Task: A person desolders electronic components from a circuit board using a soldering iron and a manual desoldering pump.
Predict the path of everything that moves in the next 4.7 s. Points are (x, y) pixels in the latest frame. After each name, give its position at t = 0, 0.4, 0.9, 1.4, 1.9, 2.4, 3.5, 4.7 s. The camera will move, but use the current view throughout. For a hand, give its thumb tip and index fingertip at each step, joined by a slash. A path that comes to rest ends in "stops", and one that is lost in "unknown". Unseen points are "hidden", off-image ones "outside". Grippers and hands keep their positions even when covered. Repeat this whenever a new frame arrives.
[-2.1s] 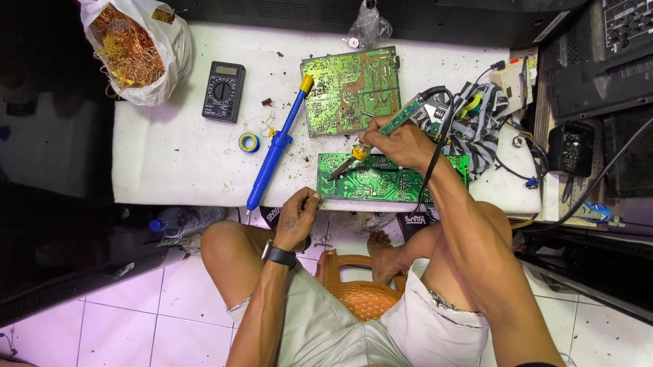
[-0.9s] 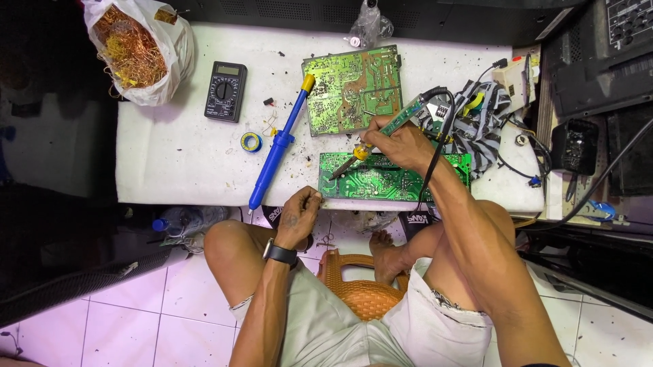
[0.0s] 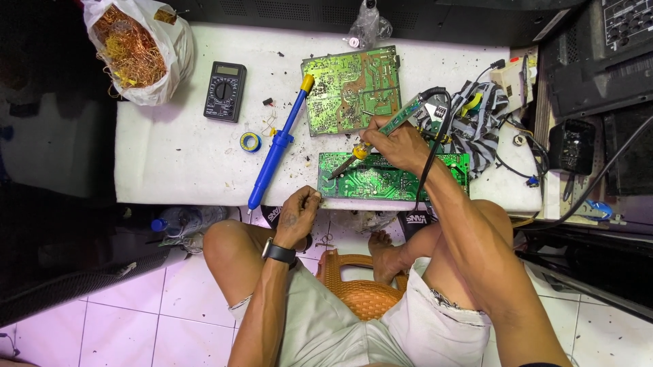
soldering iron with yellow collar and clear handle: (375, 140) (377, 138) (378, 143) (379, 149) (379, 149) (381, 149) (384, 151) (384, 162)
right hand: (364, 136)/(370, 144) (366, 133)/(372, 144) (359, 137)/(368, 145) (356, 143)/(369, 151) (360, 142)/(371, 150) (360, 144)/(370, 148) (364, 142)/(375, 152) (361, 156)/(370, 161)

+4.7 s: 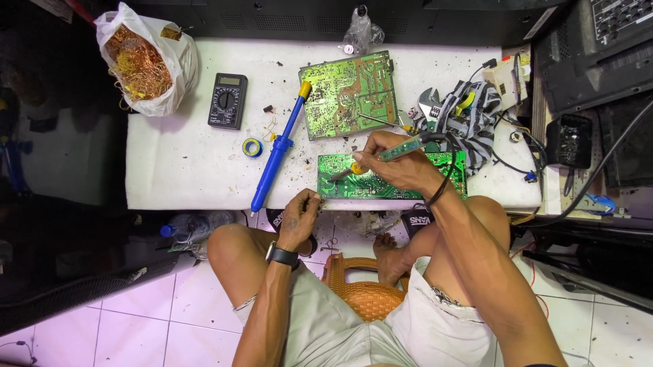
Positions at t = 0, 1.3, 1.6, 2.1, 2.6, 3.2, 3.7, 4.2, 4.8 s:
soldering iron with yellow collar and clear handle: (377, 160) (391, 153) stops
left hand: (317, 197)/(320, 206) (294, 174)/(316, 167) (291, 178)/(314, 168) (292, 178)/(314, 167) (293, 175)/(314, 164) (291, 176)/(313, 170) (291, 177)/(315, 168) (287, 184)/(314, 166) (286, 183)/(314, 167)
right hand: (354, 155)/(364, 160) (372, 145)/(382, 154) stops

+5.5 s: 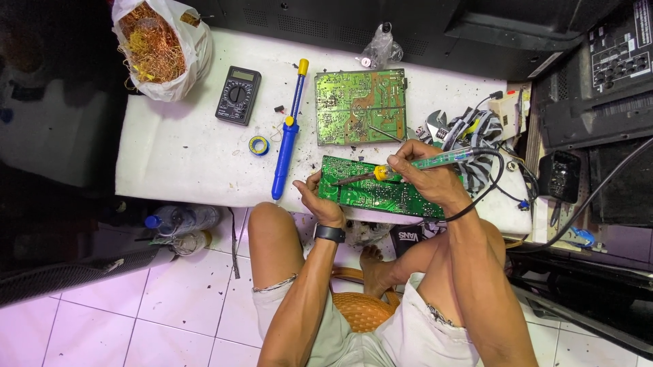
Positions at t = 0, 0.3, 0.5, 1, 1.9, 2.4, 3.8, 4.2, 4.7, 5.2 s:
soldering iron with yellow collar and clear handle: (403, 167) (405, 166) (405, 166) (406, 167) (408, 169) (405, 170) (443, 139) (453, 135) (451, 135) (446, 141)
left hand: (292, 184)/(322, 172) (291, 187)/(324, 171) (296, 181)/(326, 169) (299, 178)/(325, 171) (292, 193)/(324, 175) (293, 193)/(324, 176) (308, 173)/(327, 164) (335, 186)/(327, 164) (336, 187)/(328, 164) (308, 184)/(329, 174)
right hand: (390, 158)/(397, 166) (393, 156)/(399, 164) (393, 158)/(398, 166) (393, 157)/(399, 166) (394, 162)/(401, 169) (390, 163)/(397, 170) (459, 123)/(447, 126) (473, 118)/(459, 124) (469, 120)/(456, 125) (463, 122)/(448, 132)

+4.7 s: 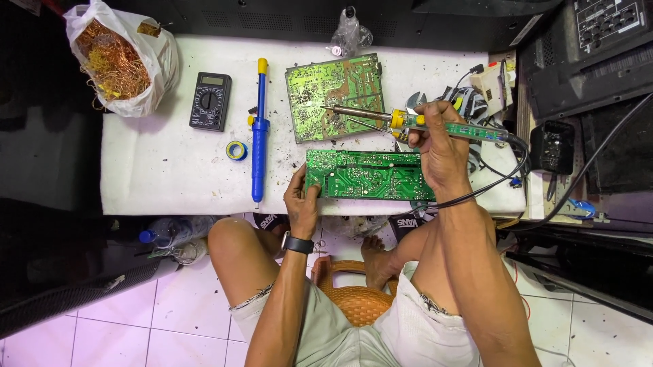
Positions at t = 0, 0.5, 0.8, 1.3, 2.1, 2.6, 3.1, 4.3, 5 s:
soldering iron with yellow collar and clear handle: (419, 122) (414, 129) (419, 174) (417, 189) (413, 189) (416, 186) (417, 186) (395, 244) (390, 250)
left hand: (316, 186)/(306, 163) (287, 186)/(308, 174) (295, 179)/(310, 170) (299, 182)/(308, 171) stops
right hand: (435, 105)/(424, 111) (428, 108)/(417, 119) (405, 162)/(412, 174) (402, 176)/(408, 186) (397, 175)/(401, 182) (403, 174)/(407, 183) (402, 175)/(406, 181) (379, 239)/(379, 227) (370, 243)/(371, 238)

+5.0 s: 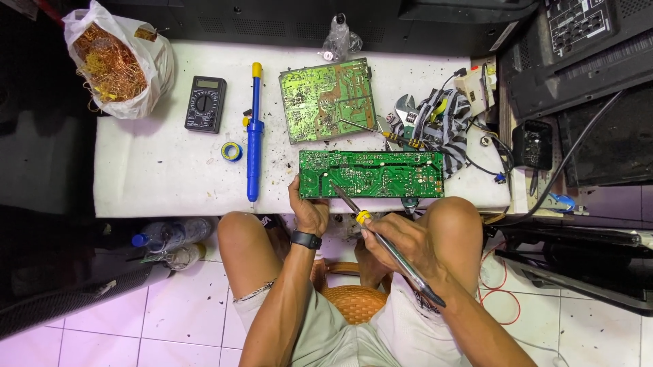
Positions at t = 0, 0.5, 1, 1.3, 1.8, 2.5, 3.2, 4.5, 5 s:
soldering iron with yellow collar and clear handle: (384, 240) (384, 240) (386, 240) (381, 245) (384, 243) (383, 247) (381, 247) (374, 255) (376, 254)

